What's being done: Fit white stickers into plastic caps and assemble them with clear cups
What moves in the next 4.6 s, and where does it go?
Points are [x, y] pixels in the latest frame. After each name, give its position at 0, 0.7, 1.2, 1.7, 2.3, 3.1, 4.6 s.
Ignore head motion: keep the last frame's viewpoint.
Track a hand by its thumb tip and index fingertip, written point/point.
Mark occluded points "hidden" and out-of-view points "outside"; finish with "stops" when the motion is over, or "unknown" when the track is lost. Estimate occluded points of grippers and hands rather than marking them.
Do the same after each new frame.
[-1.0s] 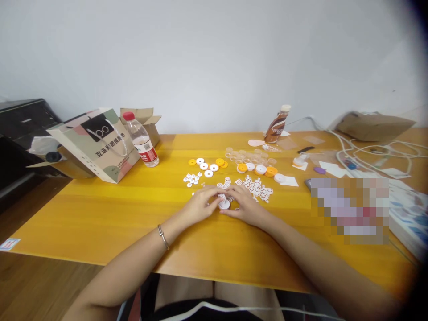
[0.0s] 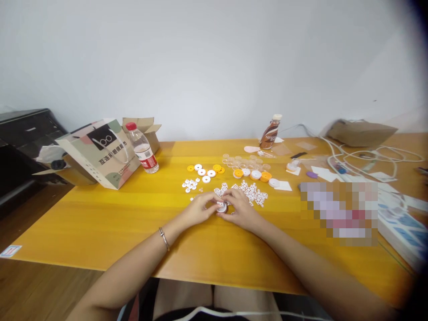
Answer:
white round plastic cap: [221, 207] [224, 195] [224, 196] [223, 198] [221, 201] stops
white printed sticker: [221, 205] [223, 194] [224, 194] hidden hidden hidden hidden
clear plastic cup: hidden [230, 159] [219, 173] [221, 194] [221, 196] stops
left hand: [221, 206]/[223, 203] [227, 159]/[232, 152] [216, 170]/[216, 163] [218, 194]/[219, 184] [219, 195]/[220, 189] [221, 197]/[218, 194] [218, 194]/[218, 190]
right hand: [219, 212]/[219, 203] [222, 204]/[221, 192] [222, 203]/[220, 190] [220, 204]/[217, 194] [220, 206]/[221, 210] [220, 206]/[218, 205] [220, 206]/[221, 212]

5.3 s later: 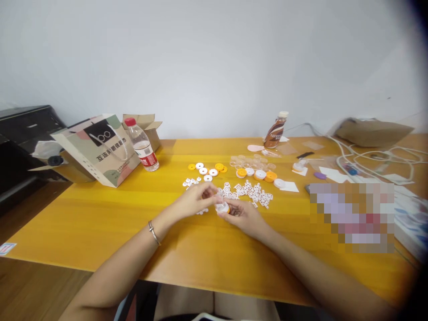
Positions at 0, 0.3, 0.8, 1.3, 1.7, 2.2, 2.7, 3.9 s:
white round plastic cap: [222, 209] [224, 206] [223, 206] [223, 209] [228, 207] [312, 170] hidden [309, 173]
clear plastic cup: [220, 200] [219, 199] [220, 203] [221, 203] [227, 203] [312, 168] hidden [309, 171]
small white plastic peg: hidden hidden hidden hidden hidden hidden [186, 183] [217, 215]
left hand: [219, 200]/[222, 192] [220, 205]/[226, 191] [220, 206]/[228, 197] [221, 203]/[220, 200] [227, 213]/[231, 196] [199, 180]/[203, 174] [186, 183]/[186, 182] [206, 182]/[206, 180]
right hand: [220, 213]/[218, 212] [221, 212]/[218, 210] [220, 212]/[217, 210] [221, 213]/[216, 208] [225, 210]/[228, 210] [306, 168]/[317, 165] unknown

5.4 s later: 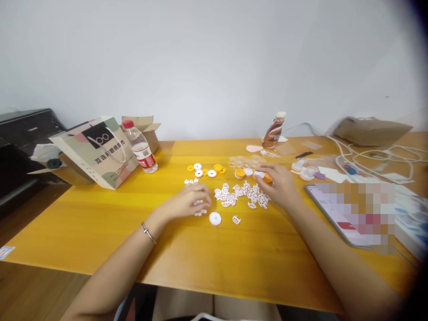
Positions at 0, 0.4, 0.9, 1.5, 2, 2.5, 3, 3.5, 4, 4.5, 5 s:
left hand: [208, 205]/[210, 205] [203, 196]/[202, 197] [203, 194]/[201, 196] [215, 209]/[214, 209] [216, 211]/[215, 211] [214, 212]/[216, 211] [212, 212]/[215, 213] [213, 216]/[217, 216] [213, 214]/[216, 214] [213, 216]/[216, 215] [213, 217]/[212, 218]
right hand: [258, 176]/[256, 171] [226, 213]/[225, 208] [218, 223]/[216, 216] [219, 216]/[218, 208] [219, 216]/[218, 209] [218, 215]/[217, 209] [219, 215]/[217, 210] [218, 215]/[217, 212] stops

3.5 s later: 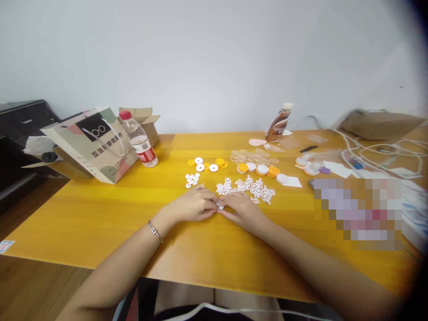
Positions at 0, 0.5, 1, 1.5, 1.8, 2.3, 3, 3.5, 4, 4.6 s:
white plastic disc with center hole: [220, 206] [220, 206] [220, 206] [219, 206] [218, 207] [220, 203] [224, 193] stops
left hand: [215, 211]/[219, 211] [215, 209]/[218, 209] [215, 211]/[219, 210] [215, 212]/[215, 213] [215, 207]/[215, 207] [219, 202]/[219, 202] [204, 192]/[207, 193] [197, 199]/[199, 198] unknown
right hand: [221, 210]/[220, 207] [221, 210]/[220, 207] [220, 210]/[219, 208] [220, 211]/[219, 209] [221, 210]/[219, 209] [224, 204]/[220, 202] [226, 198]/[222, 186] [225, 199]/[221, 187] [224, 200]/[221, 188] [222, 202]/[220, 189]

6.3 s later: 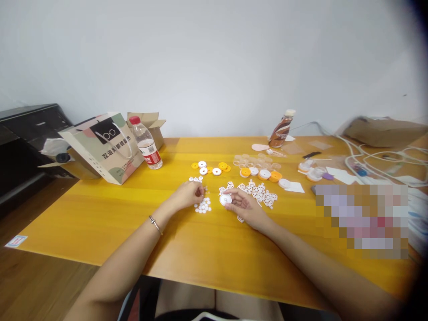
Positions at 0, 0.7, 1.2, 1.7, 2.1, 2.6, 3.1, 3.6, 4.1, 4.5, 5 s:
white plastic disc with center hole: [225, 200] [224, 205] [224, 206] [224, 206] [223, 203] [231, 191] [231, 194] [229, 194] [229, 197] [229, 197] [229, 204]
orange round plastic cap: [245, 172] [245, 172] [245, 172] [245, 172] [245, 172] [245, 172] [247, 172] [219, 184] [225, 194] [225, 197] [226, 202]
left hand: [202, 197]/[203, 196] [223, 201]/[222, 201] [225, 201]/[224, 203] [226, 201]/[222, 199] [222, 196]/[221, 194] [222, 185]/[224, 183] [250, 174]/[248, 171] [216, 186]/[219, 177] [221, 197]/[228, 189] [222, 203]/[230, 190] [221, 207]/[231, 196]
right hand: [226, 205]/[224, 195] [224, 206]/[223, 197] [224, 207]/[224, 197] [225, 208]/[224, 198] [226, 209]/[224, 197] [231, 199]/[231, 186] [231, 200]/[232, 189] [228, 201]/[231, 190] [228, 202]/[229, 194] [226, 205]/[226, 192] [227, 208]/[226, 199]

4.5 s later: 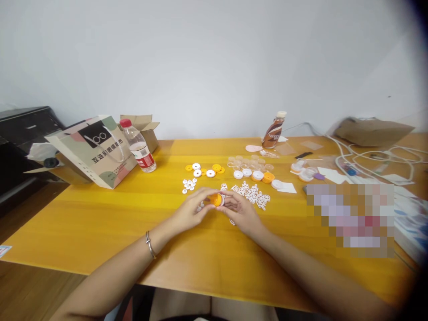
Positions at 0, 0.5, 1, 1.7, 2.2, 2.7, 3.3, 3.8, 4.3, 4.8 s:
white plastic disc with center hole: [221, 200] [220, 207] [218, 210] hidden hidden hidden hidden hidden hidden hidden
orange round plastic cap: [217, 200] [218, 205] [214, 205] [218, 225] [221, 228] stops
white printed sticker: hidden hidden hidden hidden hidden hidden [237, 199] [230, 195] [221, 201] [219, 203]
left hand: [213, 206]/[222, 193] [213, 210]/[222, 198] [214, 210]/[218, 201] [216, 231]/[225, 223] [223, 220]/[229, 209] [219, 213]/[226, 213] [218, 206]/[221, 207] [217, 198]/[212, 198] [220, 205]/[219, 200] [218, 203]/[220, 200]
right hand: [218, 207]/[219, 194] [219, 210]/[218, 201] [218, 209]/[217, 205] [240, 185]/[242, 188] [245, 188]/[247, 188] [243, 192]/[241, 191] [237, 197]/[242, 198] [232, 192]/[235, 192] [224, 201]/[225, 198] [222, 202]/[222, 199]

